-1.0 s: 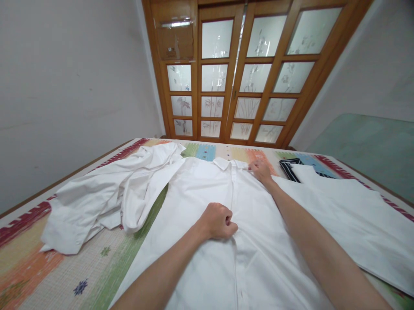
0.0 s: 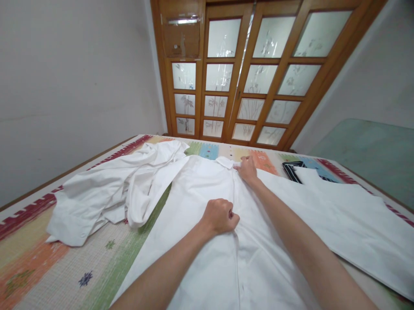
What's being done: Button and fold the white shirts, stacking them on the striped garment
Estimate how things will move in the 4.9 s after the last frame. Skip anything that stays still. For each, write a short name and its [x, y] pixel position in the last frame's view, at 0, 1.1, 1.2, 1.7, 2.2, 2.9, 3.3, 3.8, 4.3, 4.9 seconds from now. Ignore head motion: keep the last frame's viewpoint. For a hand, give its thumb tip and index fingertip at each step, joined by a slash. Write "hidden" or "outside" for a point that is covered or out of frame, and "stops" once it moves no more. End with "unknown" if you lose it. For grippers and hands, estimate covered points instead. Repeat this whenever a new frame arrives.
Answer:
left hand: [233, 215]/[230, 218] [235, 213]/[236, 201] [236, 213]/[236, 199] [234, 210]/[238, 197] [235, 218]/[242, 209] [236, 218]/[242, 210] [237, 220]/[243, 214] [235, 211]/[239, 199] [239, 218]/[236, 200] [234, 208]/[234, 202]
right hand: [236, 166]/[240, 159] [228, 168]/[232, 163] [227, 171]/[231, 163] [248, 223]/[240, 204] [279, 187]/[274, 183] [272, 174]/[273, 172] [272, 171]/[272, 170] [265, 170]/[262, 167] [237, 183]/[241, 174] [244, 194]/[244, 185]

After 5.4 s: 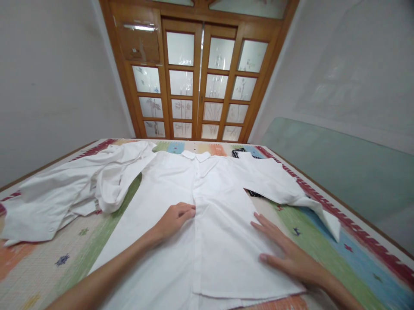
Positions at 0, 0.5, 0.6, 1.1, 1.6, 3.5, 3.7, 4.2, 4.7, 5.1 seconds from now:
left hand: [195, 212]/[198, 215] [208, 239]/[203, 232] [204, 242]/[201, 238] [194, 199]/[191, 204] [200, 182]/[198, 174] [197, 185]/[199, 177] stops
right hand: [262, 255]/[251, 223] [289, 291]/[270, 264] [290, 287]/[271, 265] [293, 266]/[285, 256] [297, 270]/[294, 272] [289, 173]/[285, 167] [283, 180]/[274, 171] [283, 148]/[278, 148] [276, 166]/[273, 167] [248, 160]/[253, 155]

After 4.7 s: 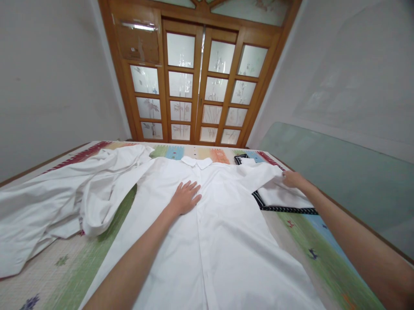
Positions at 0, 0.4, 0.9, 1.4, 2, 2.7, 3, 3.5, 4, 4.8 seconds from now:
right hand: [283, 176]/[280, 176] [253, 168]/[258, 163] [249, 162]/[251, 163] [250, 161]/[250, 159] [231, 165]/[230, 165] [233, 169]/[230, 168] [232, 166]/[231, 166] [231, 164]/[232, 163] [213, 163]/[214, 162] [211, 161]/[212, 161]

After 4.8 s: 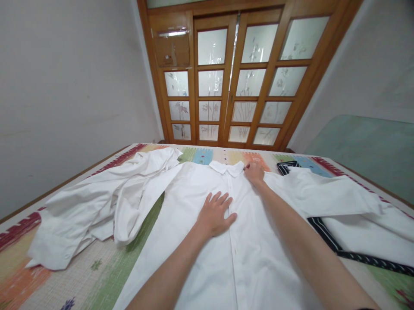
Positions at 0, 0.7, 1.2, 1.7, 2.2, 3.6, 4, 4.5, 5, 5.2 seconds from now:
left hand: [236, 215]/[233, 200] [230, 207]/[217, 190] [205, 195]/[195, 184] [160, 191]/[167, 185] [156, 161]/[155, 164] [229, 181]/[226, 175] [228, 178]/[225, 172] [226, 178]/[225, 172] [222, 176]/[225, 173] [223, 174]/[225, 174]
right hand: [246, 168]/[246, 168] [239, 189]/[246, 181] [239, 188]/[249, 180] [240, 188]/[252, 180] unknown

